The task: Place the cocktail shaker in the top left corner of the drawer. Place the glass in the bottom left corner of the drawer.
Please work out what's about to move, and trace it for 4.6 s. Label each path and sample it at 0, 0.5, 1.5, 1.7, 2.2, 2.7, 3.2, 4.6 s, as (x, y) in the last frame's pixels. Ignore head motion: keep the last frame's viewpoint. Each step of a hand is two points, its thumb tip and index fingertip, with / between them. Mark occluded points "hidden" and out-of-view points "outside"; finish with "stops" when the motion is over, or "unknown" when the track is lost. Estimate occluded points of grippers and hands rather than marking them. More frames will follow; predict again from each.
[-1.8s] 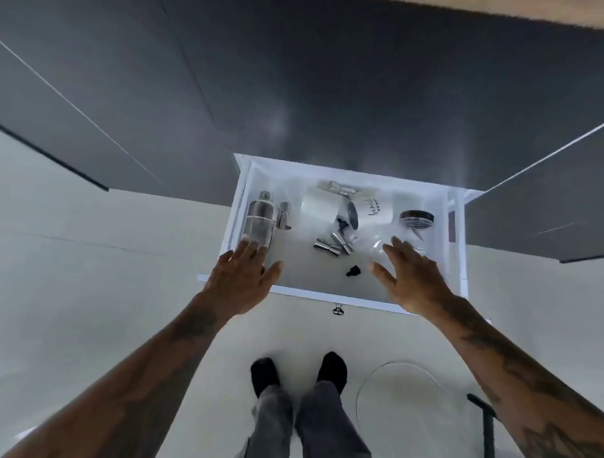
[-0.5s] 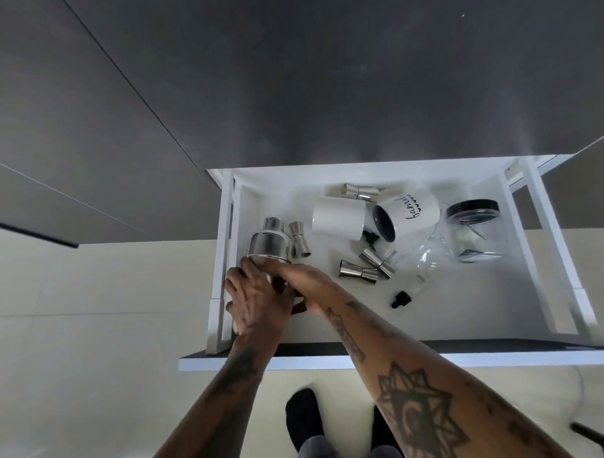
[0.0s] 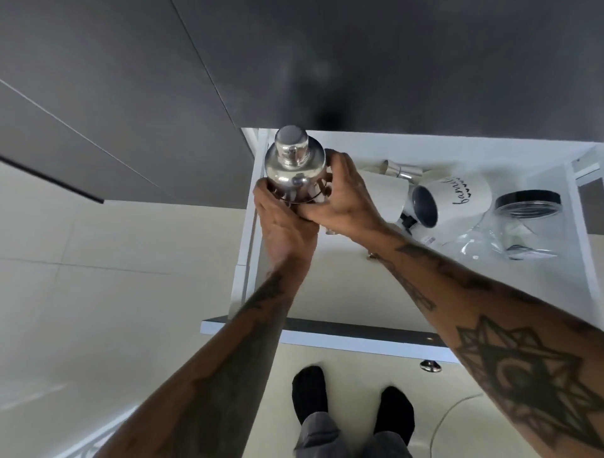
clear stemmed cocktail glass: (472, 244) (472, 244) (484, 250) (493, 244) (525, 259) (531, 215) (332, 255) (310, 278)
left hand: (311, 208)/(275, 183) (311, 216)/(258, 191) (509, 237)/(474, 260) (529, 252)/(482, 265) (528, 283)/(504, 262) (461, 256)/(452, 256) (301, 278)/(304, 276) (316, 221)/(317, 213)
right hand: (292, 209)/(315, 159) (338, 202)/(350, 169) (492, 236)/(497, 253) (492, 250)/(494, 262) (533, 253)/(503, 251) (565, 213)/(563, 188) (329, 261)/(331, 248) (420, 230)/(415, 226)

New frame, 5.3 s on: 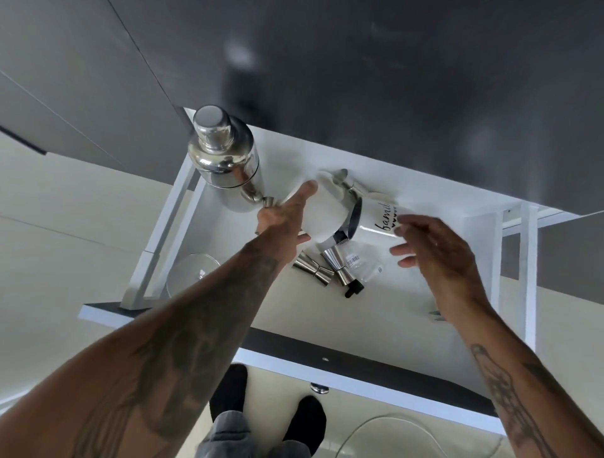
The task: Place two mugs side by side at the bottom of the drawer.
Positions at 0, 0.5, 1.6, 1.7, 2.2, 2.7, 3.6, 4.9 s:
white mug with "sweet" lettering: (323, 210) (311, 264) (305, 306) (300, 306) (291, 299) (277, 301) (288, 296) (288, 296)
white mug with "family" lettering: (377, 220) (377, 220) (377, 220) (377, 220) (377, 220) (377, 220) (384, 224) (367, 331)
left hand: (320, 182)/(296, 207) (322, 289)/(304, 228) (295, 317)/(303, 290) (290, 307)/(302, 298) (288, 284)/(283, 255) (264, 299)/(259, 285) (357, 231)/(354, 236) (345, 324)/(341, 313)
right hand: (406, 226)/(398, 219) (377, 245)/(367, 224) (376, 286)/(350, 277) (361, 292)/(348, 257) (321, 295)/(315, 269) (287, 303)/(294, 283) (372, 255)/(386, 198) (385, 325)/(383, 304)

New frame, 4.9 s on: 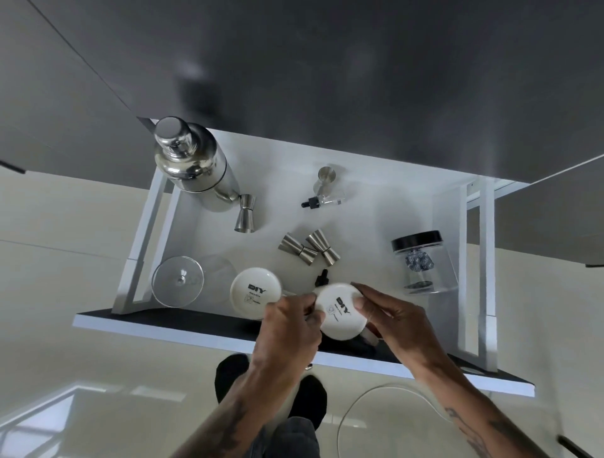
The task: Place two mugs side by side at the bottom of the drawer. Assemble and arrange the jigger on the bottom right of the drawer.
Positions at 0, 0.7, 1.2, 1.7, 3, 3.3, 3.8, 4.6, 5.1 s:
white mug with "sweet" lettering: (256, 292) (263, 289) (248, 284) (243, 278) (248, 295) stops
white mug with "family" lettering: (341, 311) (335, 270) (294, 297) (298, 307) stops
steel jigger: (297, 248) (297, 248) (297, 248) (297, 248) (326, 225) (312, 222) (320, 231) (341, 252) (336, 271)
clear dropper bottle with black cap: (322, 280) (322, 280) (322, 280) hidden (360, 270) (329, 215) stops
left hand: (320, 306)/(318, 297) (276, 309)/(268, 263) (254, 264)/(238, 261) (267, 293)/(264, 292) (335, 210)/(310, 209) (316, 215)/(314, 216) (320, 246)/(325, 221) (336, 266)/(343, 239) (252, 213)/(239, 207)
right hand: (357, 303)/(354, 284) (352, 246)/(342, 233) (292, 272)/(277, 267) (307, 271)/(304, 255) (353, 284)/(367, 274) (347, 239)/(354, 225) (315, 263)/(314, 239) (344, 266)/(342, 232) (330, 281)/(337, 261)

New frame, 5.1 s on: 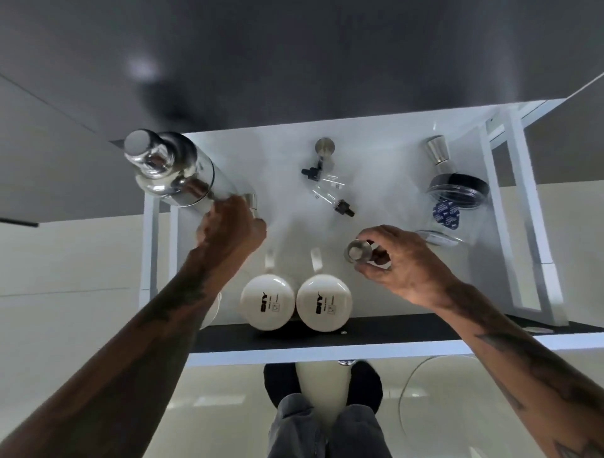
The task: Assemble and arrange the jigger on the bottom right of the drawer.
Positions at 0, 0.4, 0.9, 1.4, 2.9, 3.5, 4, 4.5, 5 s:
steel jigger: (249, 205) (259, 197) (383, 281) hidden (362, 311) stops
steel jigger: (359, 252) (357, 252) (403, 271) (401, 299) (393, 309) stops
steel jigger: (438, 154) (438, 154) (438, 154) (438, 154) (442, 141) (400, 263) (383, 269) (387, 269) (386, 276)
steel jigger: (325, 150) (325, 150) (325, 150) (325, 150) (323, 144) (353, 230) (354, 252) (372, 287) (364, 284)
left hand: (255, 212)/(241, 209) (263, 212)/(246, 212) (377, 277)/(389, 266) (369, 296)/(383, 288) (338, 146)/(334, 146) (357, 262)/(364, 234) (352, 271)/(357, 240) (369, 287)/(374, 255) (367, 270)/(365, 268)
right hand: (355, 264)/(358, 241) (351, 271)/(354, 236) (397, 286)/(395, 262) (398, 310)/(388, 290) (444, 153)/(442, 105) (380, 265)/(383, 255) (386, 280)/(368, 261) (380, 280)/(367, 261) (389, 268)/(375, 262)

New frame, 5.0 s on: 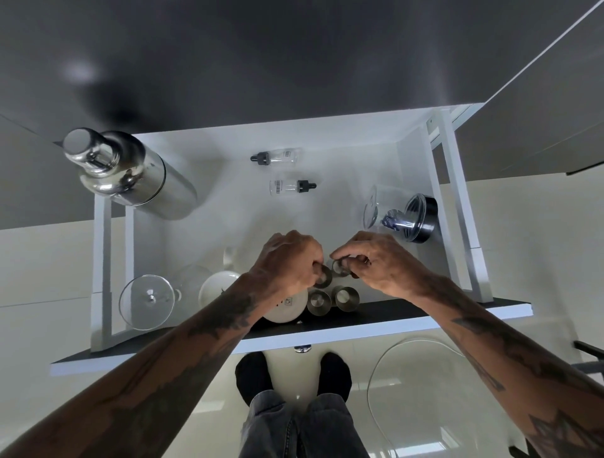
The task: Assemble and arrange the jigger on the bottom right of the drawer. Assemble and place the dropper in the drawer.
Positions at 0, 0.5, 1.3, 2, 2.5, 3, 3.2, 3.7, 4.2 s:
clear dropper bottle with black cap: (293, 187) (293, 187) (309, 187) (313, 257) stops
clear dropper bottle with black cap: (275, 157) (275, 157) (275, 157) (275, 157) (258, 159) (316, 204) (330, 245) (332, 253) (331, 255)
left hand: (322, 263)/(321, 261) (310, 248)/(309, 244) (294, 198)/(297, 179) (305, 255)/(312, 250) (291, 247)/(312, 234) (314, 193)/(313, 169) (326, 234)/(333, 229) (332, 250)/(334, 238) (338, 259)/(335, 242)
right hand: (343, 260)/(331, 255) (347, 262)/(335, 258) (308, 191)/(307, 185) (320, 262)/(314, 253) (284, 167)/(274, 152) (327, 219)/(328, 201) (332, 259)/(327, 240) (348, 256)/(326, 238) (394, 240)/(387, 179)

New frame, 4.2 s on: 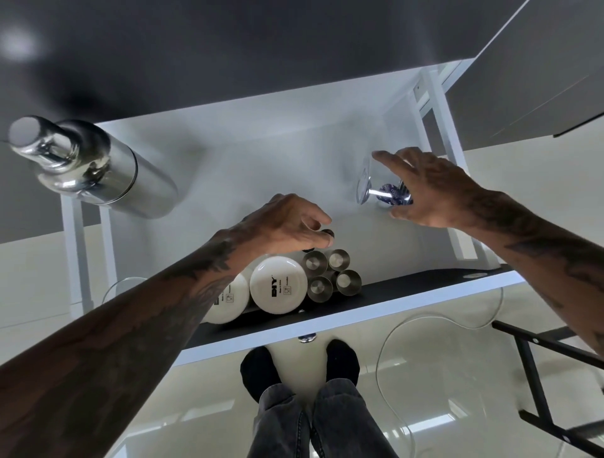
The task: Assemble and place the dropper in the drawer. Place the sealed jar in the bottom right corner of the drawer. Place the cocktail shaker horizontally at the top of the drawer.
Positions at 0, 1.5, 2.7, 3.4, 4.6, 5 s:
steel cocktail shaker: (92, 165) (92, 165) (194, 223) (193, 222) (235, 216) (231, 215)
clear jar with black lid: (392, 186) (375, 249) stops
left hand: (335, 241)/(330, 224) (218, 226)/(215, 222) (136, 216)/(142, 213) (141, 221)/(149, 200) (189, 208)/(192, 196) (186, 208)/(183, 190)
right hand: (391, 216)/(378, 151) (316, 149)/(337, 140) (244, 205)/(242, 195) (246, 210)/(241, 198) (291, 209)/(284, 191) (288, 200)/(287, 175)

